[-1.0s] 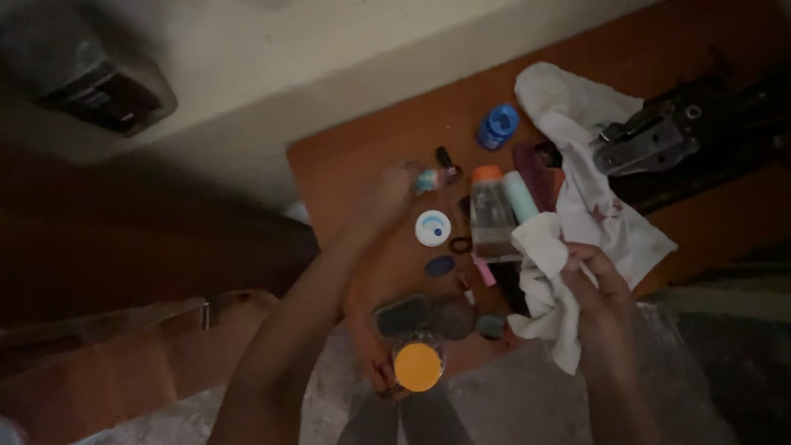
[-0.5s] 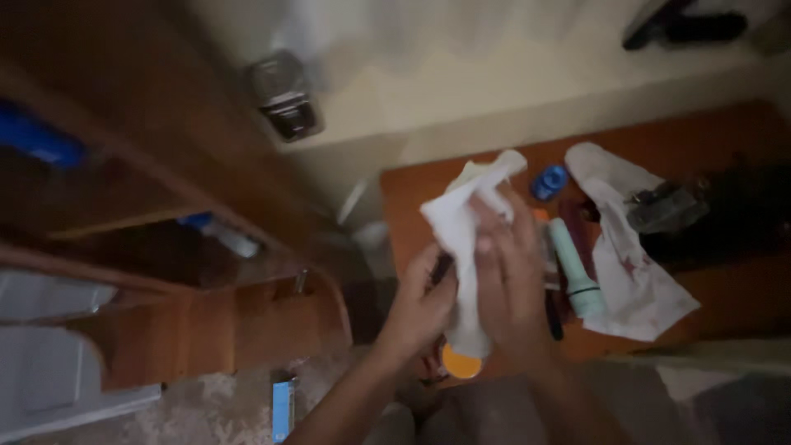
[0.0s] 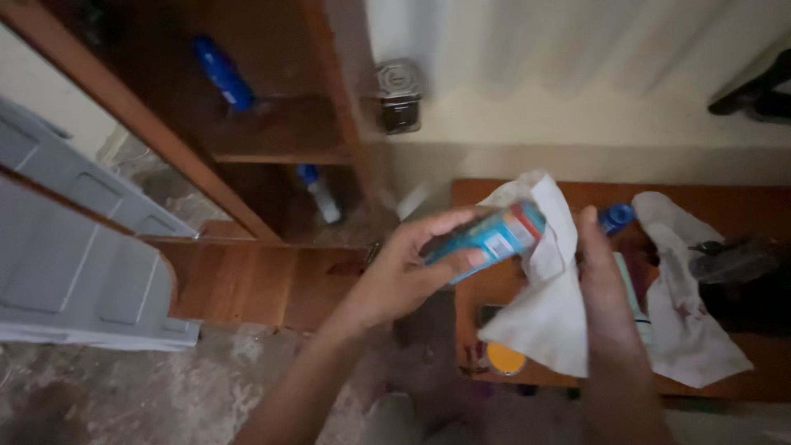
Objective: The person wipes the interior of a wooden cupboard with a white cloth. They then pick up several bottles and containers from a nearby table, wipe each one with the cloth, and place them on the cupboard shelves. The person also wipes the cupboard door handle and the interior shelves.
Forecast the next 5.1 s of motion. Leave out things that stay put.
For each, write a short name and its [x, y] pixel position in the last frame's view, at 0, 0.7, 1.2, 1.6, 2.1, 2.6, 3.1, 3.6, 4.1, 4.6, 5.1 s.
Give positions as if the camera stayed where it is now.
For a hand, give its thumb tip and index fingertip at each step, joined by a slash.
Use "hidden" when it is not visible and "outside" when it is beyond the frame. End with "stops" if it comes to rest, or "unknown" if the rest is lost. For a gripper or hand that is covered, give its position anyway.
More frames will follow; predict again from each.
white wiping cloth: [546, 284] [393, 257] [309, 201] [324, 216] [222, 233] [237, 261] [197, 208] [229, 268] [342, 212] [390, 235] [375, 234]
small teal carton: [491, 240] [221, 214] [107, 189] [72, 175] outside outside outside [57, 141] [301, 80] [358, 63] [353, 59]
left hand: [485, 258]/[494, 216] [298, 211]/[317, 157] [263, 225]/[253, 153] [234, 196]/[239, 164] [162, 151]/[218, 152] [130, 202]/[189, 159] [158, 167]/[179, 139] [192, 121]/[208, 84] [336, 99]/[334, 80] [378, 93]/[371, 79] [380, 91]/[372, 78]
right hand: [584, 221]/[538, 219] [413, 213]/[419, 187] [307, 208]/[304, 183] [347, 173]/[346, 167] [228, 200]/[231, 156] [254, 211]/[263, 187] [221, 181]/[225, 151] [276, 222]/[276, 212] [371, 182]/[380, 194] [408, 212]/[407, 203] [397, 211]/[392, 204]

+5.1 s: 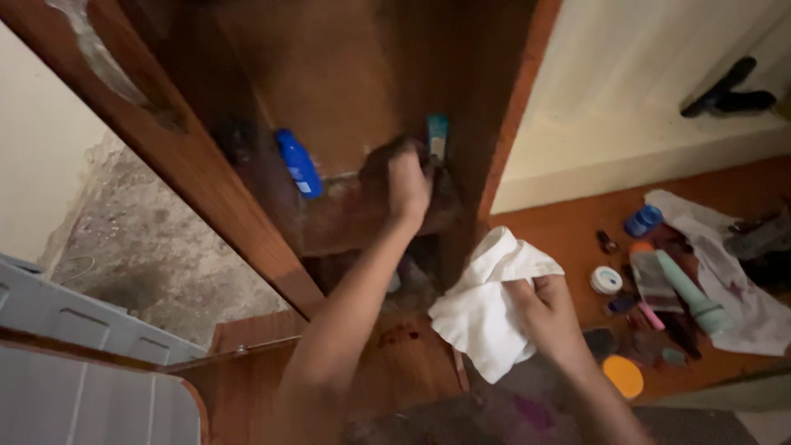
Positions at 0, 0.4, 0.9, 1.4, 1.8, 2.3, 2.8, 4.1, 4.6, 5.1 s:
white wiping cloth: [491, 303] [527, 317] [678, 375] [729, 370] [757, 320] [734, 298] [698, 318] [730, 289] [682, 325] [554, 303]
small round dark blue jar: [622, 303] [622, 303] [628, 313] [634, 321] [680, 290] [764, 247] [755, 235] [743, 220] [627, 211] [527, 230]
left hand: [431, 161]/[420, 150] [427, 184]/[410, 164] [682, 322]/[662, 287] [626, 331]/[628, 314] [668, 303]/[664, 281] [739, 258]/[725, 219] outside [718, 227]/[702, 183] [626, 229]/[615, 181] [538, 277]/[511, 230]
right hand: [510, 275]/[498, 269] [561, 294]/[543, 292] [686, 342]/[677, 310] [752, 340]/[763, 336] [766, 309]/[781, 296] [772, 233]/[731, 222] [732, 229]/[683, 208] [751, 215]/[699, 205] [685, 264]/[656, 247] [566, 223]/[519, 226]

